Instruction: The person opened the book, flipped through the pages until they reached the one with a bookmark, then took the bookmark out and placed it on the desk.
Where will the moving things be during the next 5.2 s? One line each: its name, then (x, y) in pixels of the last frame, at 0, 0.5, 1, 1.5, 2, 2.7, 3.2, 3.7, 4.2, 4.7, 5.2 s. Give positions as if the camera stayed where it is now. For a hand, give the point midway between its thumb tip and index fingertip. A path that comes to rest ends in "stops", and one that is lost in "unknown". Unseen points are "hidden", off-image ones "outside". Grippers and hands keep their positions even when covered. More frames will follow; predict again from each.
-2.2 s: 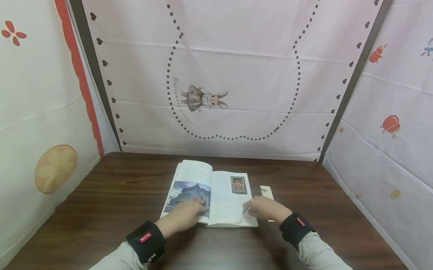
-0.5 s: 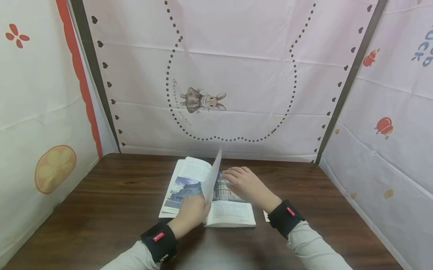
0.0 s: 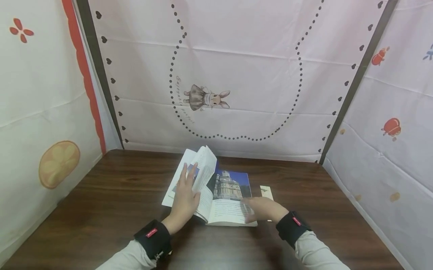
cream bookmark with brown picture: hidden hidden hidden hidden hidden (216, 190) (216, 190) (216, 190) (214, 191) (217, 188) (278, 196)
left hand: (189, 177) (200, 209) (199, 205) (204, 213) (204, 208) (194, 189) (196, 205) (191, 212) (192, 212) (193, 212) (196, 212)
right hand: (234, 210) (236, 215) (241, 210) (230, 194) (212, 187) (227, 202) (231, 208) (222, 187) (209, 188) (214, 188) (271, 195)

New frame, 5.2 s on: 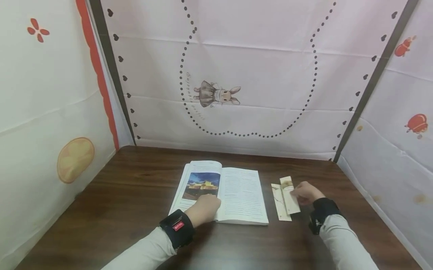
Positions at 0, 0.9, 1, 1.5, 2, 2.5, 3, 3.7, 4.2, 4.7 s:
cream bookmark with brown picture: (290, 195) (302, 203) stops
left hand: (206, 208) (205, 209) (205, 209) (205, 207) (206, 207) (215, 206) (197, 180) (200, 184) (204, 208) (214, 208)

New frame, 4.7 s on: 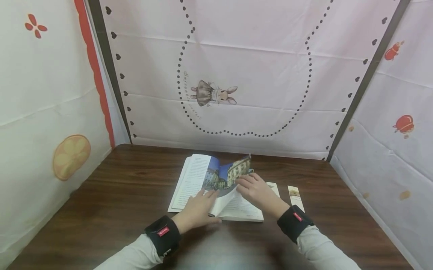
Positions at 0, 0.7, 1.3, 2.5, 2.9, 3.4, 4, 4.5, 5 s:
left hand: (211, 205) (205, 195) (211, 199) (213, 202) (199, 187) (191, 182) (203, 203) (210, 205) (213, 205)
right hand: (230, 190) (224, 180) (242, 208) (229, 182) (237, 186) (242, 208) (243, 210) (243, 201) (228, 187)

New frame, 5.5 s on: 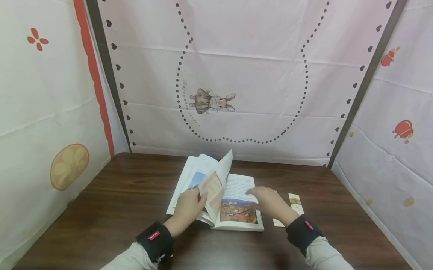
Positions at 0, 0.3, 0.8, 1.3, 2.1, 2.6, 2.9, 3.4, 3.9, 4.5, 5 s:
left hand: (195, 197) (188, 197) (203, 213) (204, 215) (211, 216) (212, 204) (201, 190) (203, 194) (204, 206) stops
right hand: (238, 199) (243, 217) (243, 219) (244, 218) (240, 199) (219, 188) (222, 188) (237, 204) (242, 217) (221, 195) (219, 193)

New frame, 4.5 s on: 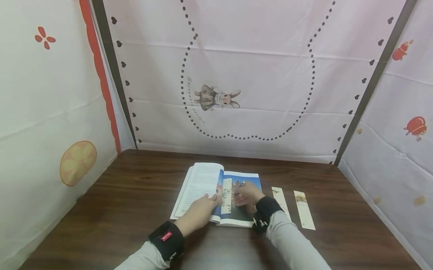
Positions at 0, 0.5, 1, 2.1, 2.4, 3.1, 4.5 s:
cream bookmark with branch drawing: (227, 197) (227, 195) (283, 200) (292, 202) stops
left hand: (210, 203) (210, 202) (210, 201) (211, 200) (211, 201) (219, 197) (207, 202)
right hand: (226, 192) (224, 190) (274, 197) (245, 217) (247, 216) (231, 192) (247, 218)

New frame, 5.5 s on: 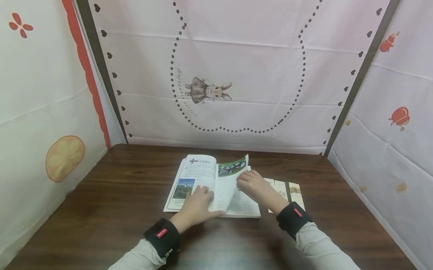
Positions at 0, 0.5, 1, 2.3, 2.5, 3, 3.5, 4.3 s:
left hand: (211, 202) (207, 197) (188, 175) (201, 202) (207, 202) (202, 195) (191, 185) (200, 199)
right hand: (230, 189) (217, 179) (235, 201) (237, 192) (228, 182) (218, 177) (237, 205) (237, 206)

